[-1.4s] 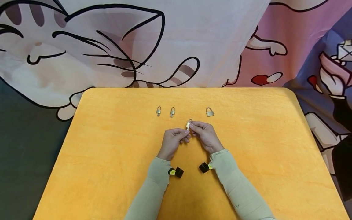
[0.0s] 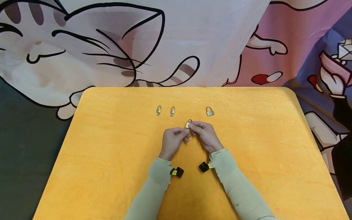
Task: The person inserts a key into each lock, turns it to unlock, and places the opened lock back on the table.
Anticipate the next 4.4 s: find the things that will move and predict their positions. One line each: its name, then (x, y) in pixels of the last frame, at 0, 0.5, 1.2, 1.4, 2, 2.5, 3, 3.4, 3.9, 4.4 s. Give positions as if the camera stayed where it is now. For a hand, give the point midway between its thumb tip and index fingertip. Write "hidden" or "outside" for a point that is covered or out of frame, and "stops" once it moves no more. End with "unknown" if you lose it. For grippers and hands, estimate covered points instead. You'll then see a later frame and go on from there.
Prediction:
medium brass padlock: (188, 125) (188, 124) (188, 124) (188, 124) (189, 125) (187, 115) stops
small silver key: hidden hidden hidden hidden (187, 130) (187, 119) stops
left hand: (189, 132) (189, 131) (189, 131) (188, 131) (187, 128) (185, 130) (186, 131) (189, 132) (201, 135) (212, 141)
right hand: (188, 124) (188, 124) (188, 124) (188, 123) (189, 123) (188, 113) (191, 111) (207, 108) (215, 108) (211, 109)

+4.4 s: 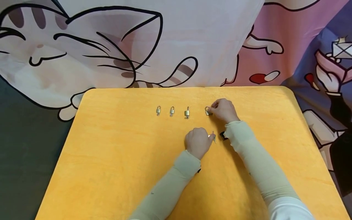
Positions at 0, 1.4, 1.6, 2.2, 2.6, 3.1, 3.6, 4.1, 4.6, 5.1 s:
large brass padlock: (208, 112) (208, 111) (207, 112) (199, 117) (195, 120) stops
bunch of silver keys: (212, 137) (204, 137) (201, 139) (194, 132) (192, 127) (193, 127) (192, 128) (193, 128) (192, 127) hidden
left hand: (210, 140) (204, 140) (201, 136) (196, 129) (194, 128) (194, 130) (195, 131) (195, 130) (192, 127) (191, 127)
right hand: (210, 109) (208, 111) (206, 111) (199, 116) (196, 120) (196, 120) (195, 121) (196, 121) (196, 121) (194, 123)

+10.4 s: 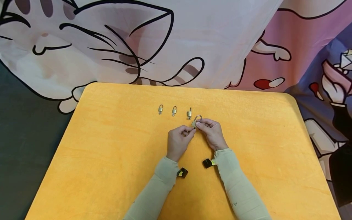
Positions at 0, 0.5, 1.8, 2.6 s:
large brass padlock: (196, 123) (195, 123) (198, 123) (205, 117)
bunch of silver keys: (194, 129) (194, 129) (195, 130) (203, 125)
right hand: (196, 123) (196, 119) (200, 119) (205, 113)

